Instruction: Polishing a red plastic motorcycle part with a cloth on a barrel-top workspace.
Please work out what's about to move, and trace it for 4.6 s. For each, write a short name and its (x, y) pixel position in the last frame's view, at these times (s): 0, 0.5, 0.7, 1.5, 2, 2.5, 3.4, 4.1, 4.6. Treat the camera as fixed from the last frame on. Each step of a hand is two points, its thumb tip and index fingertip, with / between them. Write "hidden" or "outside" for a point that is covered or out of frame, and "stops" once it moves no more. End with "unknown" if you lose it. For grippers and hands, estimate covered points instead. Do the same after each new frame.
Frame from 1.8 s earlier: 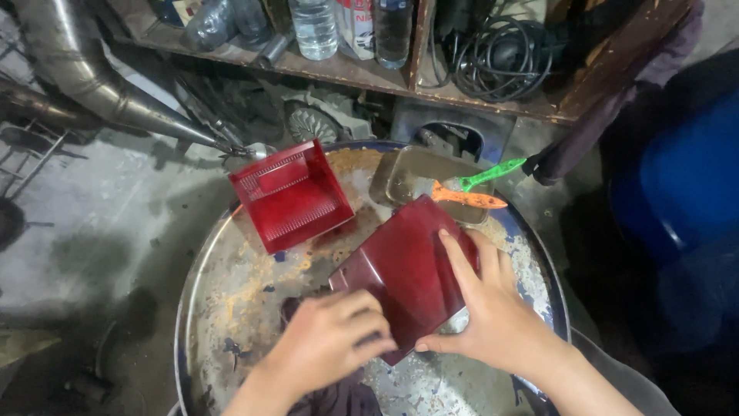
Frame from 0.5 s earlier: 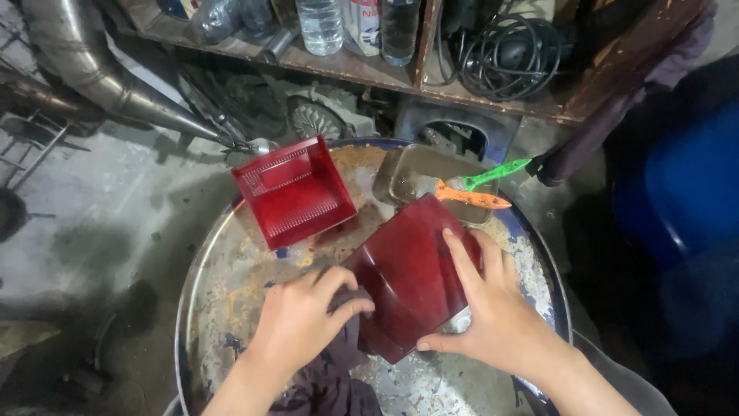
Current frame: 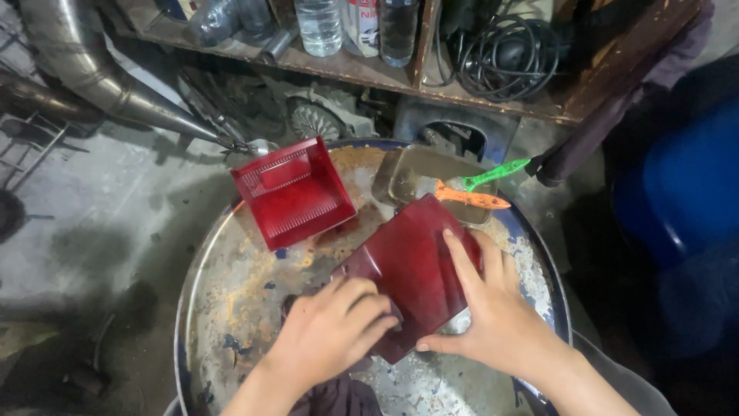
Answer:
glossy dark red plastic cover: (409, 274) (410, 275) (409, 276) (410, 277) (414, 275) (419, 274) (419, 285) stops
dark purple polishing cloth: (337, 387) (335, 379) (331, 370) (328, 356) (329, 361) (329, 364) (329, 375) (336, 393) (313, 345)
left hand: (392, 314)/(379, 310) (376, 305)/(365, 298) (379, 303)/(356, 290) (328, 267)/(326, 269) (341, 268)/(330, 269) (351, 276)/(340, 271) (371, 296)/(362, 290) (403, 329)/(398, 324) (414, 330)/(404, 329)
right hand: (415, 352)/(447, 231) (413, 350)/(447, 232) (412, 349)/(447, 231) (415, 350)/(448, 232) (424, 338)/(451, 228) (434, 314)/(455, 225) (434, 320)/(445, 222) stops

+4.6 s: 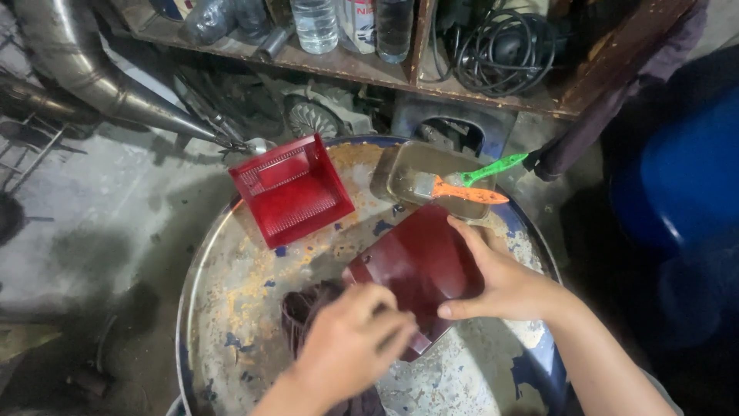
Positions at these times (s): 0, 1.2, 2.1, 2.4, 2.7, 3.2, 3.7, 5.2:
dark purple polishing cloth: (314, 341) (333, 387) (330, 379) (335, 376) (345, 377) (338, 389) (313, 327) (321, 348)
left hand: (414, 324)/(405, 324) (389, 339)/(390, 337) (368, 327)/(366, 324) (380, 311)/(382, 321) (381, 296)/(387, 292) (399, 326)/(401, 311) (422, 352)/(417, 332) (407, 335)/(396, 324)

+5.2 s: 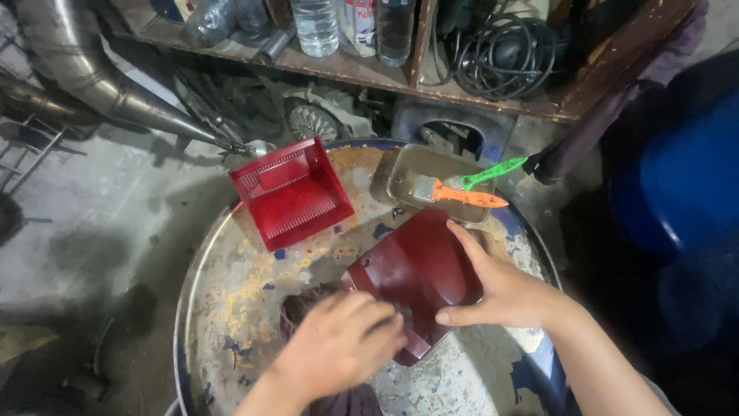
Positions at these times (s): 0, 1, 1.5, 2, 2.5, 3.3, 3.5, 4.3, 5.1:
dark purple polishing cloth: (319, 352) (320, 349) (308, 327) (308, 325) (310, 326) (336, 388) (308, 330) (336, 378) (308, 330)
left hand: (406, 339)/(394, 328) (404, 335)/(393, 328) (417, 347)/(405, 333) (421, 358)/(407, 334) (427, 366)/(412, 339) (394, 322)/(388, 311) (428, 365)/(412, 340) (380, 305)/(375, 299) (423, 358)/(409, 341)

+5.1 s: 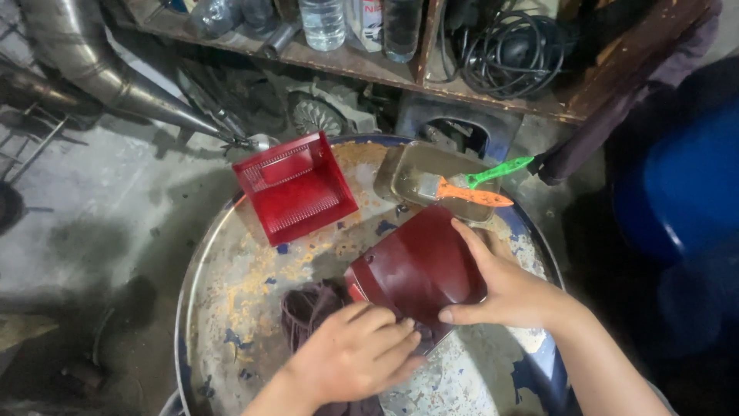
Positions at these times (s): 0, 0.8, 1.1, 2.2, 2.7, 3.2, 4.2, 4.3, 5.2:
dark purple polishing cloth: (312, 327) (340, 380) (337, 380) (328, 357) (333, 362) (334, 360) (334, 355) (335, 354) (338, 362)
left hand: (427, 357)/(413, 340) (384, 314)/(389, 298) (377, 327)/(397, 311) (414, 354)/(409, 340) (402, 335)/(397, 323) (404, 361)/(395, 335) (364, 293)/(364, 270) (363, 285)/(355, 259) (361, 277)/(343, 260)

